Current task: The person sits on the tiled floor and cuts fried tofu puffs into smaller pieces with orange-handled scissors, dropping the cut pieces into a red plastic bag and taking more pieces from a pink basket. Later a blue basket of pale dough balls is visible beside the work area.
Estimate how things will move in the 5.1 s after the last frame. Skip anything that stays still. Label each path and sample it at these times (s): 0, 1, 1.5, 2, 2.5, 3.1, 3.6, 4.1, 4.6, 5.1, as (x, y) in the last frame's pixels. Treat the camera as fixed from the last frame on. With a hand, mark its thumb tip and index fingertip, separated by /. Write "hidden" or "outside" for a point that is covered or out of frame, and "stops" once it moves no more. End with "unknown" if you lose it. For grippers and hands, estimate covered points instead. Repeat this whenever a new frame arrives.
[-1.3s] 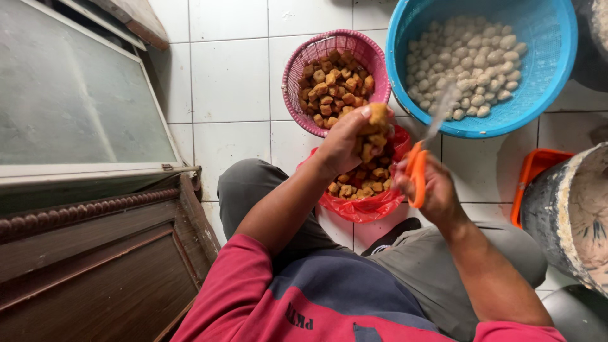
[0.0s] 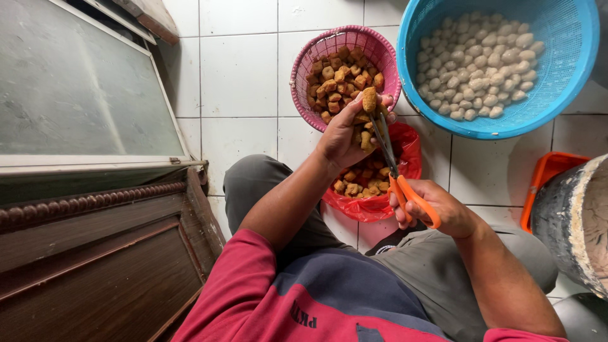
orange-handled scissors: (397, 177) (411, 160) (454, 135) (456, 129) (462, 121) (411, 163) (402, 166) (414, 162) (447, 136) (430, 153)
handful of fried tofu puffs: (368, 119) (369, 115) (387, 137) (408, 149) (410, 143) (376, 111) (377, 114) (391, 132) (344, 99) (400, 153)
left hand: (361, 96)/(381, 99) (362, 96)/(374, 104) (378, 101)/(407, 114) (413, 137)/(431, 143) (417, 141)/(423, 139) (366, 89)/(382, 95) (367, 91)/(382, 99) (393, 119)/(403, 123) (338, 76)/(345, 69) (407, 149)/(416, 131)
right hand: (408, 205)/(393, 204) (407, 182)/(402, 185) (413, 161)/(424, 154) (426, 149)/(436, 144) (426, 146)/(439, 138) (424, 191)/(402, 190) (411, 190)/(398, 192) (429, 184)/(406, 190) (432, 160)/(426, 169) (406, 166)/(422, 154)

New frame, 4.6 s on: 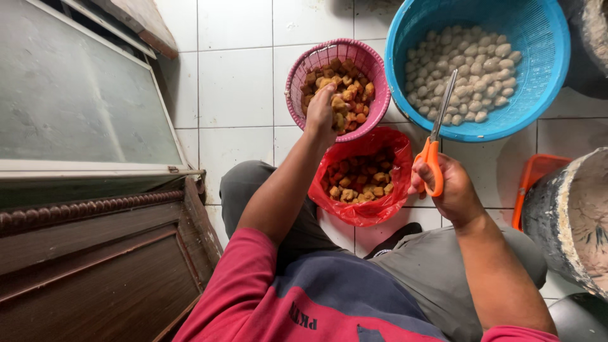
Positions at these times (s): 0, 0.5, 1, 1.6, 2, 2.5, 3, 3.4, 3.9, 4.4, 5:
orange-handled scissors: (433, 140) (419, 156) (415, 153) (454, 127) (452, 132) (459, 131) (408, 165) (396, 176) (397, 175) (401, 170) (447, 139)
handful of fried tofu puffs: (336, 108) (391, 158) (389, 155) (399, 155) (404, 149) (407, 157) (368, 126) (363, 123) (366, 125) (377, 141) (374, 134)
left hand: (330, 87)/(337, 80) (397, 153)/(406, 137) (392, 144)/(397, 135) (409, 149)/(413, 145) (405, 149)/(412, 141) (409, 156)/(416, 157) (357, 108)/(371, 109) (354, 103)/(370, 104) (358, 105)/(376, 107) (382, 129)/(391, 133) (371, 123)/(385, 104)
right hand: (421, 162)/(415, 172) (397, 169)/(412, 158) (399, 163)/(412, 153) (422, 149)/(431, 141) (417, 151)/(425, 140) (424, 148)/(438, 143) (417, 191)/(395, 190) (405, 199)/(393, 205) (405, 198)/(395, 204) (403, 195)/(395, 197) (410, 169)/(418, 161)

